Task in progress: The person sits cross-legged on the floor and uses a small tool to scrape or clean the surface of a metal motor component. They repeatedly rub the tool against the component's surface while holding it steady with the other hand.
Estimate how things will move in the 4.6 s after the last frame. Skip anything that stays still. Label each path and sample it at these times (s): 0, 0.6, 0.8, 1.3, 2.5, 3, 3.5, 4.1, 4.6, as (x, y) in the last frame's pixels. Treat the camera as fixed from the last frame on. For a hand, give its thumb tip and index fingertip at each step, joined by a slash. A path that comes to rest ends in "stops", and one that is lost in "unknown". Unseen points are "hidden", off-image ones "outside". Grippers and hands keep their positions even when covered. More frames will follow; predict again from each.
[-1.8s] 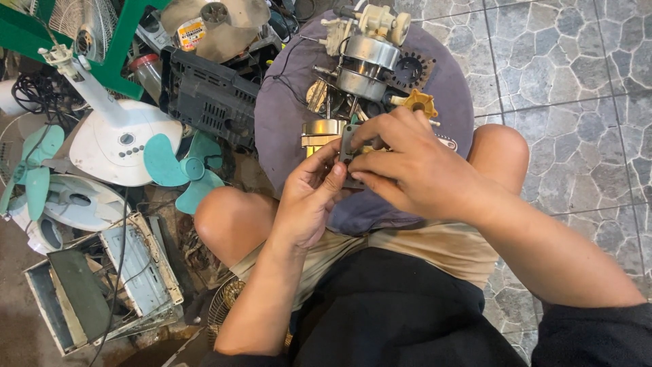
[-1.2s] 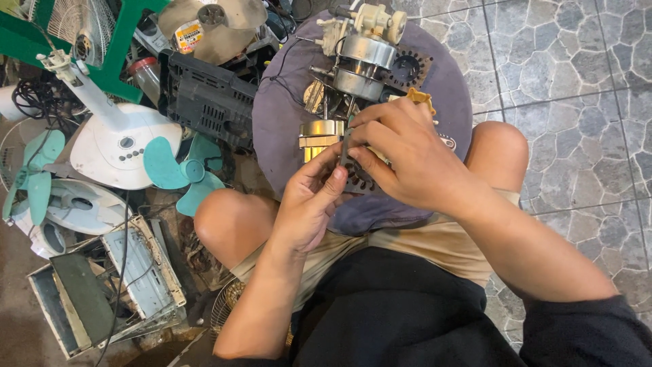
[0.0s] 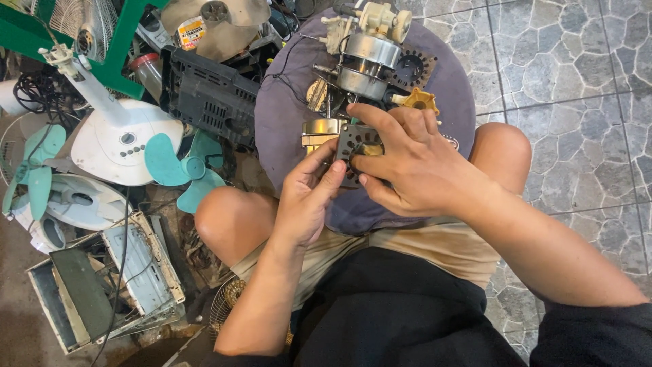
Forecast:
gray square slotted metal stator core: (365, 156) (365, 155) (367, 159) (365, 163) (365, 160) (369, 160) (368, 158) (374, 163) (378, 174)
small yellowish scraping tool: (372, 150) hidden hidden hidden (372, 153) (373, 151) (375, 148) (375, 160) (376, 170)
left hand: (341, 165)/(340, 138) (346, 167)/(344, 139) (345, 171)/(348, 142) (351, 173)/(350, 143) (339, 168)/(341, 141) (344, 170)/(343, 141) (345, 169)/(340, 141) (348, 173)/(351, 144) (332, 166)/(353, 156)
right hand: (362, 178)/(371, 176) (358, 168)/(363, 164) (356, 151)/(360, 143) (351, 151)/(355, 144) (366, 180)/(363, 170) (367, 170)/(375, 166) (370, 173)/(370, 166) (364, 157)/(370, 149) (365, 156)/(370, 156)

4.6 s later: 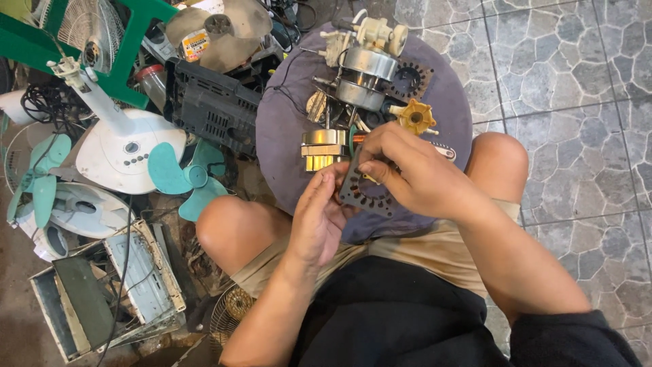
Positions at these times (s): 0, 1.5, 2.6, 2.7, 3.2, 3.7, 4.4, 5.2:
gray square slotted metal stator core: (373, 181) (361, 177) (372, 180) (372, 181) (371, 185) (363, 181) stops
left hand: (329, 173)/(349, 164) (336, 183)/(330, 198) (343, 184)/(347, 164) (347, 185)/(353, 168) (353, 193)/(347, 154) (344, 187)/(342, 150) (348, 193)/(337, 154) (347, 198)/(331, 163)
right hand: (360, 164)/(365, 163) (369, 172)/(365, 170) (366, 168)/(370, 161) (366, 169)/(371, 164) (360, 176)/(369, 166) (376, 180)/(361, 174) (359, 174)/(359, 169) (354, 175)/(358, 174)

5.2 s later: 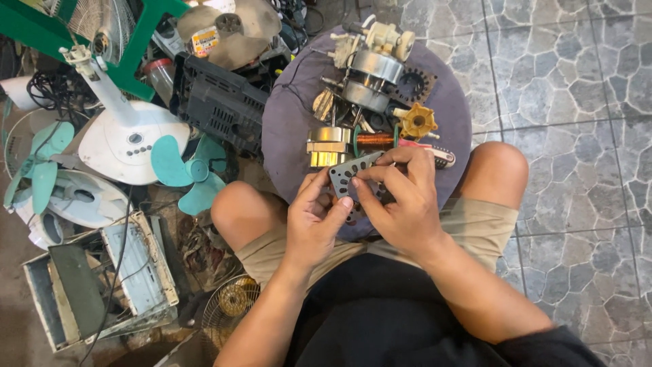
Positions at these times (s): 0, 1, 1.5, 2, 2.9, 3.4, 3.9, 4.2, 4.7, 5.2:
gray square slotted metal stator core: (364, 183) (363, 183) (368, 179) (370, 167) (369, 158) (369, 160) (370, 160) (369, 161) (369, 162) (373, 168)
small yellowish scraping tool: hidden (359, 171) (371, 168) (373, 163) (372, 158) (371, 155) (370, 162) (369, 167) (369, 160) (371, 169)
left hand: (348, 198)/(335, 163) (348, 192)/(340, 153) (354, 189)/(351, 148) (348, 175)/(349, 137) (351, 176)/(347, 146) (354, 180)/(350, 146) (349, 181)/(346, 147) (348, 182)/(343, 148) (350, 183)/(347, 148) (355, 188)/(353, 153)
right hand: (357, 174)/(361, 173) (370, 191)/(359, 185) (372, 185)/(369, 184) (383, 172)/(370, 174) (378, 165)/(366, 170) (372, 178)/(366, 182) (369, 168)/(366, 163) (373, 169)/(378, 163) (366, 184)/(365, 176) (364, 174)/(364, 164)

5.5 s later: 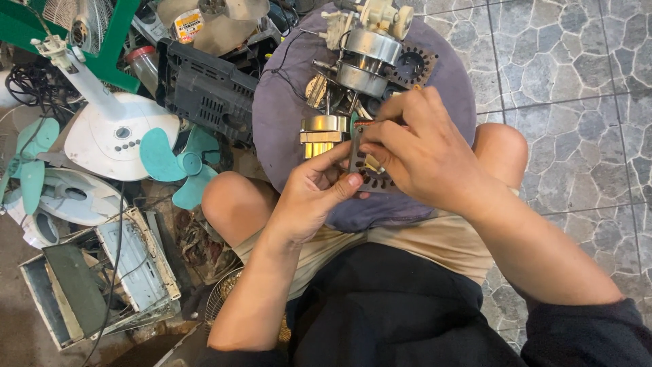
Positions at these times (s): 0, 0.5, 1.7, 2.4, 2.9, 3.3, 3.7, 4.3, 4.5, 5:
gray square slotted metal stator core: (376, 158) (374, 162) (364, 165) (367, 159) (370, 158) (369, 158) (372, 159) (367, 164) (361, 166) (363, 159)
small yellowish scraping tool: (373, 163) (369, 166) (365, 153) (372, 153) (367, 149) hidden hidden hidden (366, 153) (373, 152)
left hand: (358, 179)/(360, 141) (361, 176)/(357, 143) (343, 171)/(345, 139) (343, 171)/(341, 136) (349, 172)/(345, 136) (348, 174)/(347, 138) (352, 176)/(352, 138) (350, 171)/(347, 141) (344, 169)/(342, 139) (340, 168)/(341, 136)
right hand: (363, 145)/(371, 136) (363, 148)/(368, 143) (358, 213)/(361, 162) (363, 189)/(366, 160) (359, 177)/(360, 165) (361, 164)/(361, 156) (359, 154)/(362, 148) (357, 156)/(357, 151) (369, 164)/(361, 163) (363, 179)/(365, 168)

